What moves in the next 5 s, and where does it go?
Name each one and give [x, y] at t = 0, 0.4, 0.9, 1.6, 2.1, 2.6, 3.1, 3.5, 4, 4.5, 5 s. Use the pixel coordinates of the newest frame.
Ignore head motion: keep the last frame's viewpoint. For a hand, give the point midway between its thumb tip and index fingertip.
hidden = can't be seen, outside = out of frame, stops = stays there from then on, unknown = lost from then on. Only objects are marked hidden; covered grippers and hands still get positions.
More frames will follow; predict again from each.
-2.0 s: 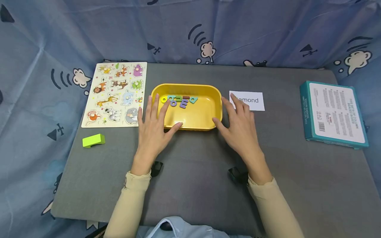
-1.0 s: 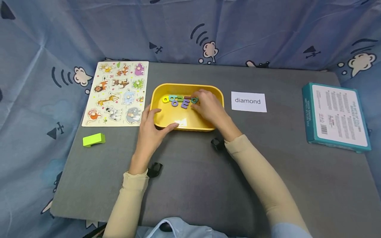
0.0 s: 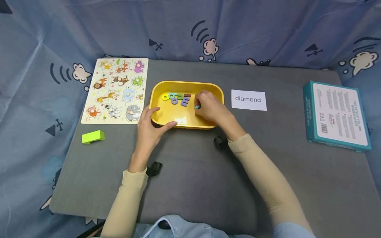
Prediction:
teal letter d: [197, 107] [199, 103] [225, 101] [233, 117] stops
dark red letter i: [188, 95] [188, 95] [188, 95] [188, 95] [188, 95] [188, 95] [188, 95] [186, 96] [193, 101] [199, 101] [226, 98]
right hand: [203, 109] [203, 103] [233, 104] [240, 115] [239, 116] [231, 101] [196, 104] [193, 101] [198, 102] [206, 101] [232, 98]

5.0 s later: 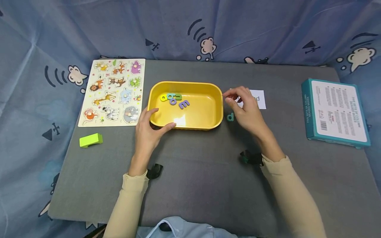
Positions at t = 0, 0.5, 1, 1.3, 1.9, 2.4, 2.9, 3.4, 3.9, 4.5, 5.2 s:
dark red letter i: [224, 98] [239, 117] stops
yellow letter a: [163, 97] [163, 97] [163, 97] [163, 97] [163, 97] [163, 97] [163, 98] [168, 104] [171, 107] [218, 110] [244, 117]
right hand: [231, 98] [246, 114] [244, 115] [243, 114] [228, 102] [186, 109] [170, 104] [173, 106] [174, 109] [221, 110] [248, 117]

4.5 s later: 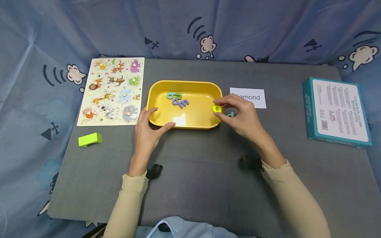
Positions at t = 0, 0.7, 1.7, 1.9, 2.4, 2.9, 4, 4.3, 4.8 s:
yellow letter a: [217, 109] [244, 116] stops
purple letter m: [184, 104] [184, 104] [184, 104] [184, 104] [184, 104] [184, 104] [187, 108] [188, 106] [222, 100]
right hand: [221, 110] [248, 116] [247, 117] [247, 114] [223, 100] [192, 107] [189, 109] [191, 108] [225, 100]

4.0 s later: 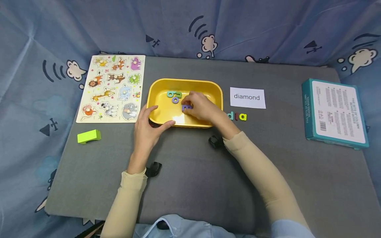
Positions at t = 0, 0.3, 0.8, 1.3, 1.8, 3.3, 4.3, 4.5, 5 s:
purple letter m: [187, 107] [188, 105] [222, 99] [255, 108] [255, 116] hidden [253, 118] stops
purple letter o: [175, 100] [175, 100] [175, 100] [175, 100] [175, 100] [175, 100] [175, 100] [175, 100] [180, 107]
right hand: [189, 108] [191, 107] [225, 100] [258, 110] [261, 117] [250, 112] [184, 109] [183, 106] [186, 109]

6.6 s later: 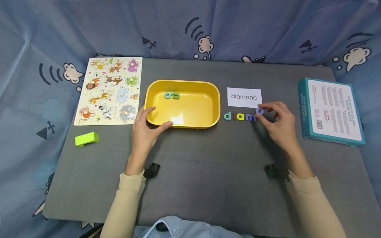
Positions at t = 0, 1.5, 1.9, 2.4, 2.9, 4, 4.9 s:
green letter n: [176, 96] [176, 96] [176, 96] [176, 96] [176, 97] [189, 101] [246, 103]
right hand: [263, 111] [260, 114] [233, 104] [196, 103] [182, 103] [191, 103] [247, 105]

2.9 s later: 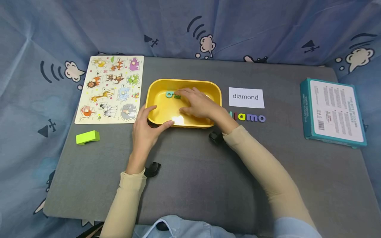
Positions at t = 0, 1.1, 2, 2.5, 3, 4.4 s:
green letter n: [177, 96] [191, 100] [248, 103] [267, 111] [272, 118] [271, 118]
right hand: [183, 102] [193, 103] [249, 105] [273, 111] [279, 115] [277, 120]

